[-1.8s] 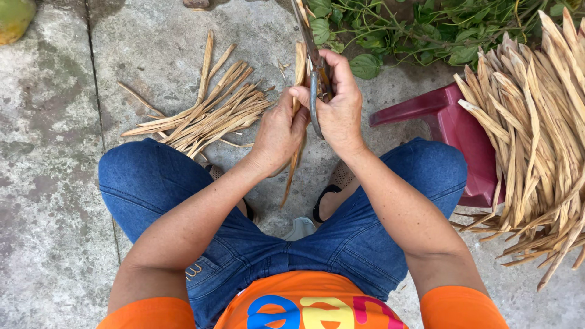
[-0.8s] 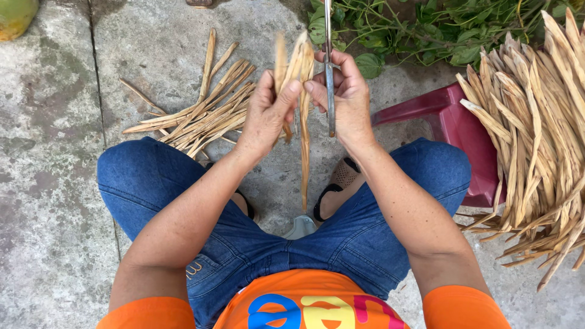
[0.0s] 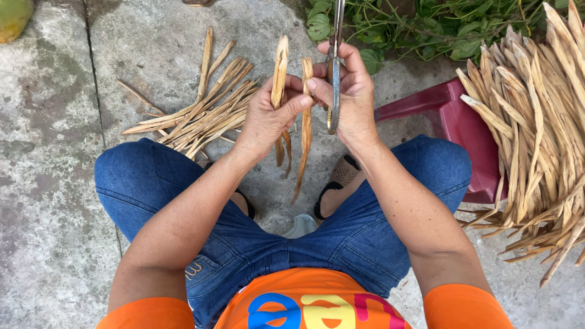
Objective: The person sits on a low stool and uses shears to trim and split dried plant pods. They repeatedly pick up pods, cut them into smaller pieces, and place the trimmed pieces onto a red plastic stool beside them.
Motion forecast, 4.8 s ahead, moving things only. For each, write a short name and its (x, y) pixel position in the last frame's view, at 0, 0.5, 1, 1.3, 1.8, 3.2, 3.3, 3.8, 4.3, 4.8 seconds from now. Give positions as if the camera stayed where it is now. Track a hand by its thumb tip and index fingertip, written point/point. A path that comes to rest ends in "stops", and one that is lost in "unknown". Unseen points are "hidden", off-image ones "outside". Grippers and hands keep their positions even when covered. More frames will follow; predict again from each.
metal shears: (335, 60) (332, 62) (305, 32) (305, 36) (312, 35) (298, 77) (295, 75) (297, 79) (310, 65) (315, 67)
small bunch of dried pods: (291, 101) (289, 100) (261, 96) (269, 98) (272, 96) (253, 78) (251, 78) (255, 83) (257, 83) (268, 87)
left hand: (305, 95)/(304, 90) (301, 94)/(302, 86) (277, 91)/(276, 83) (285, 83)/(277, 74) (287, 80)/(284, 74) (259, 51)/(258, 48) (260, 50)/(258, 48) (264, 51)/(267, 50) (267, 55)/(268, 54) (283, 69)/(284, 65)
right hand: (309, 81)/(322, 48) (305, 81)/(322, 47) (287, 77)/(308, 42) (286, 72)/(308, 40) (291, 69)/(312, 36) (283, 114)/(302, 67) (282, 115)/(300, 68) (280, 114)/(300, 79) (287, 98)/(300, 70) (291, 92)/(301, 65)

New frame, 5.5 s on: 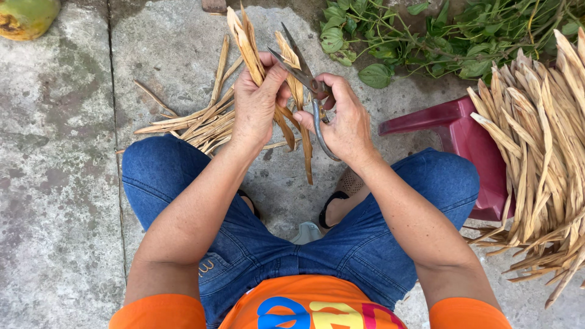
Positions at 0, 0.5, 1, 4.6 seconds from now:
left hand: (282, 65)/(281, 64) (284, 63)/(282, 63) (291, 70)/(289, 69) (217, 95)/(212, 94)

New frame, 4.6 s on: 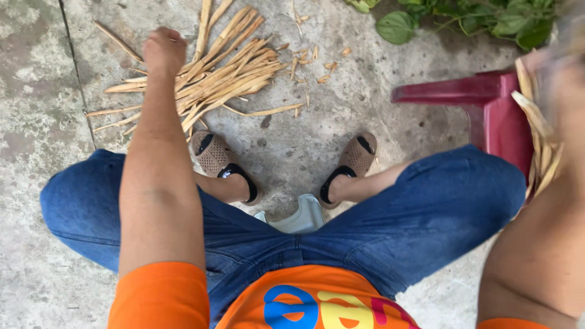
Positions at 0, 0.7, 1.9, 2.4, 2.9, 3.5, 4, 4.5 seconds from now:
metal shears: hidden (334, 103) outside (376, 5) (397, 13) (336, 23) (312, 44) (341, 28)
small bunch of dried pods: hidden hidden (331, 77) (307, 73) (298, 70) (253, 42) (238, 29) (235, 29)
left hand: (187, 35)/(181, 33) (222, 65)/(207, 53) (328, 91)/(337, 86) (333, 55)/(335, 24) (317, 52)/(322, 44) (268, 8)/outside (277, 3)/outside outside

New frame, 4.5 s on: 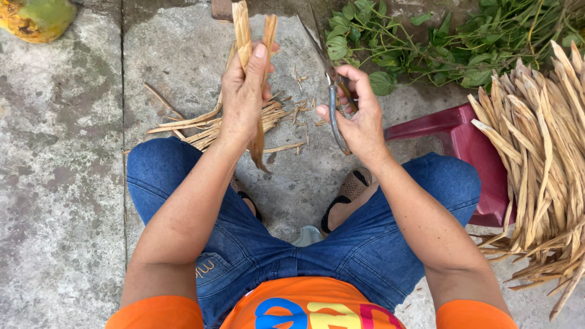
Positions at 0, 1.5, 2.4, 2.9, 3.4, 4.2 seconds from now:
metal shears: (332, 79) (318, 92) (350, 74) (342, 77) (315, 93) (314, 92)
small bunch of dried pods: (253, 80) (289, 101) (310, 115) (297, 110) (290, 103) (292, 103)
left hand: (258, 51)/(272, 49) (297, 82)/(301, 68) (323, 106)/(323, 100) (304, 92)/(310, 89) (295, 81)/(296, 81) (300, 86)/(300, 88)
right hand: (314, 110)/(336, 70) (303, 121)/(322, 87) (329, 95)/(352, 61) (320, 102)/(343, 67) (297, 127)/(324, 84) (298, 125)/(325, 88)

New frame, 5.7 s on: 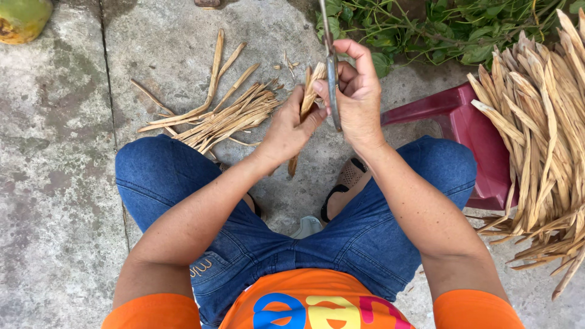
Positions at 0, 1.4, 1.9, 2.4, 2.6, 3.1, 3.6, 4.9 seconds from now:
metal shears: (331, 60) (338, 59) (337, 61) (304, 80) (302, 81) (300, 83) (299, 81) (314, 77)
small bunch of dried pods: (304, 110) (296, 106) (291, 109) (276, 96) (274, 95) (272, 96) (272, 96) (280, 94)
left hand: (324, 106)/(317, 97) (312, 93)/(310, 85) (302, 82)/(297, 80) (273, 61)/(270, 60) (274, 63)/(269, 62) (269, 64)/(265, 64) (273, 63)/(271, 63) (287, 71)/(287, 68)
right hand: (314, 81)/(335, 42) (319, 82)/(340, 43) (316, 83)/(337, 45) (293, 120)/(313, 70) (291, 123)/(310, 72) (289, 125)/(305, 75) (288, 123)/(308, 75) (302, 103)/(313, 62)

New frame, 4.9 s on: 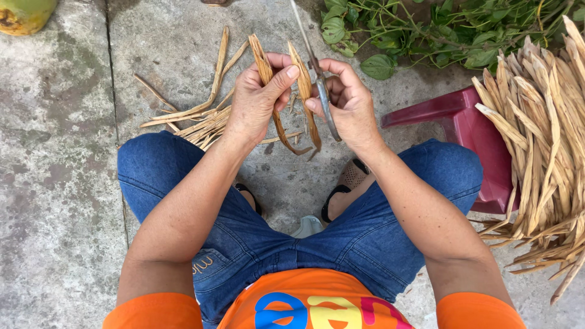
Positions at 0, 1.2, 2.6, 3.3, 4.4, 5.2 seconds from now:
metal shears: (320, 77) (309, 76) (355, 84) (364, 60) (349, 59) (386, 50)
small bunch of dried pods: (286, 93) (281, 91) (252, 89) (137, 98) (205, 99) (341, 91)
long dried pod: (219, 66) (219, 66) (219, 66) (219, 66) (223, 47) (367, 59)
left hand: (294, 70)/(294, 67) (288, 65)/(282, 63) (227, 39)/(233, 49) (170, 43)/(162, 46) (226, 75)/(217, 71) (327, 134)/(318, 123)
right hand: (307, 102)/(320, 62) (296, 111)/(320, 71) (331, 79)/(347, 53) (364, 79)/(359, 67) (350, 79)/(346, 71) (348, 72)/(370, 43)

